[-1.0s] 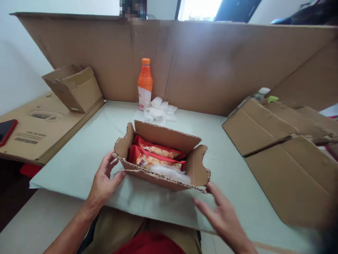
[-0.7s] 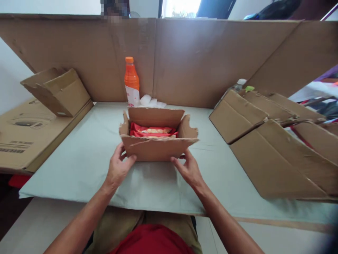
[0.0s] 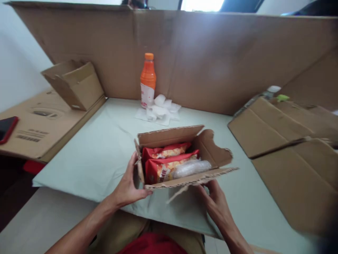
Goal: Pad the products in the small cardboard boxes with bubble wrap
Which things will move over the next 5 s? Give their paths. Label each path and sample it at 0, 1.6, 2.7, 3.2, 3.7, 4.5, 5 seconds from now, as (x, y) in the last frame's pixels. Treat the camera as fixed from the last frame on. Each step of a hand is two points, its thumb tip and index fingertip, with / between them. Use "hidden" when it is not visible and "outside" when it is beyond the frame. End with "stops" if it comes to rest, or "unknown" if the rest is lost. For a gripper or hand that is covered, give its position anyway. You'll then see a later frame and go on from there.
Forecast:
small cardboard box with red snack packets: (177, 164) (72, 111) stops
small cardboard box with white and blue snack bags: (298, 185) hidden (336, 192) (282, 189) (208, 183) (187, 150) (173, 134)
right hand: (194, 180)/(195, 171) (126, 153)/(121, 146) (330, 180)/outside unknown

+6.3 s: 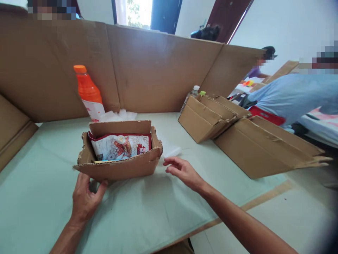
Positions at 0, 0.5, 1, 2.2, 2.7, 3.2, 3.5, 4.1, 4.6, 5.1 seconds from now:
small cardboard box with white and blue snack bags: (123, 153) (120, 139) (117, 139) stops
bubble wrap strip: (172, 152) (172, 152) (166, 155) (168, 169) (176, 178) (185, 182) (181, 185) (172, 190) (168, 187) (167, 191)
left hand: (106, 178)/(99, 177) (106, 174)/(91, 157) (104, 173)/(90, 158) (97, 173)/(86, 160) (131, 214)/(135, 199) (169, 210)/(176, 199) (165, 206)/(164, 190) (162, 217)/(165, 202) (162, 219)/(164, 202) (157, 205)/(158, 191)
right hand: (167, 168)/(164, 161) (155, 153)/(149, 145) (179, 163)/(172, 158) (180, 184)/(176, 177) (203, 212)/(184, 190) (195, 204)/(191, 206) (196, 215)/(193, 209) (189, 215)/(183, 210) (178, 209)/(169, 204) (177, 215)/(171, 206)

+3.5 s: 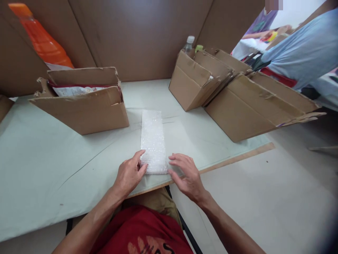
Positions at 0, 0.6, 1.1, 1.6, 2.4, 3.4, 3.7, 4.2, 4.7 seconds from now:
small cardboard box with white and blue snack bags: (87, 102) (87, 102) (87, 102) (87, 102) (87, 102) (89, 100) (86, 105) (74, 142) (57, 138)
bubble wrap strip: (153, 143) (143, 147) (139, 144) (138, 148) (137, 151) (133, 160) (141, 129) (10, 136) (20, 146)
left hand: (144, 164)/(145, 152) (140, 171)/(144, 161) (139, 172)/(140, 160) (136, 163)/(137, 152) (129, 168)/(122, 155) (68, 115)/(58, 91) (60, 121)/(72, 120) (43, 182)/(57, 177) (36, 180)/(22, 173)
right hand: (170, 168)/(167, 164) (163, 168)/(158, 165) (155, 165)/(147, 162) (154, 170)/(148, 163) (148, 161)/(145, 154) (147, 156)/(146, 154) (155, 134)/(156, 127) (83, 128)/(86, 128) (79, 129)/(82, 126)

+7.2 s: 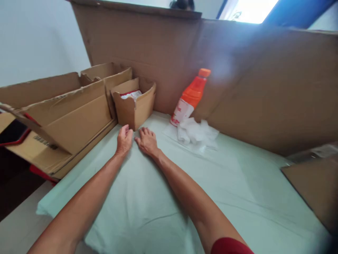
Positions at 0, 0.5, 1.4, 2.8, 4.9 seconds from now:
small cardboard box with a white carton: hidden hidden outside outside (246, 235)
right hand: (135, 138)/(139, 131) (158, 209)/(160, 190) outside outside outside/(247, 221)

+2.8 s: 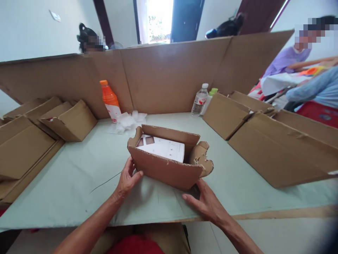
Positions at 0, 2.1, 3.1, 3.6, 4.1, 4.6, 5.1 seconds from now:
small cardboard box with a white carton: (166, 158) (94, 148) (112, 132) stops
bubble wrap strip: hidden (158, 148) (159, 152) (148, 163) (152, 169) (149, 168) (148, 172)
right hand: (183, 192)/(183, 173) (140, 166)/(135, 151) (177, 167)/(169, 162) (162, 178)/(161, 183) (166, 187)/(163, 177) (158, 188)/(152, 184) (159, 191)/(153, 184)

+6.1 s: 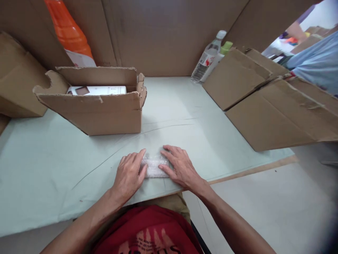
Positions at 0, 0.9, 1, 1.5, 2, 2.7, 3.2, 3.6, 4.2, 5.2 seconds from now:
small cardboard box with a white carton: (98, 102) (98, 102) (98, 102) (98, 102) (98, 102) (98, 102) (118, 130) (79, 140) outside (30, 126)
bubble wrap strip: (155, 167) (145, 140) (142, 124) (132, 77) (127, 88) (142, 110) (152, 126) (114, 122) hidden hidden
left hand: (143, 164)/(146, 152) (109, 147)/(116, 142) (100, 140)/(105, 135) (105, 143)/(112, 140) (109, 144)/(115, 141) (74, 127)/(61, 115) (93, 158)/(84, 145) (65, 183)/(50, 172) (5, 182)/outside (92, 168)/(92, 157)
right hand: (160, 165)/(159, 155) (160, 142)/(163, 142) (161, 121)/(164, 119) (144, 65)/(144, 70) (134, 86)/(131, 88) (149, 118)/(148, 106) (155, 146)/(154, 142) (128, 141)/(128, 139) (35, 131)/(28, 114) (103, 173)/(98, 164)

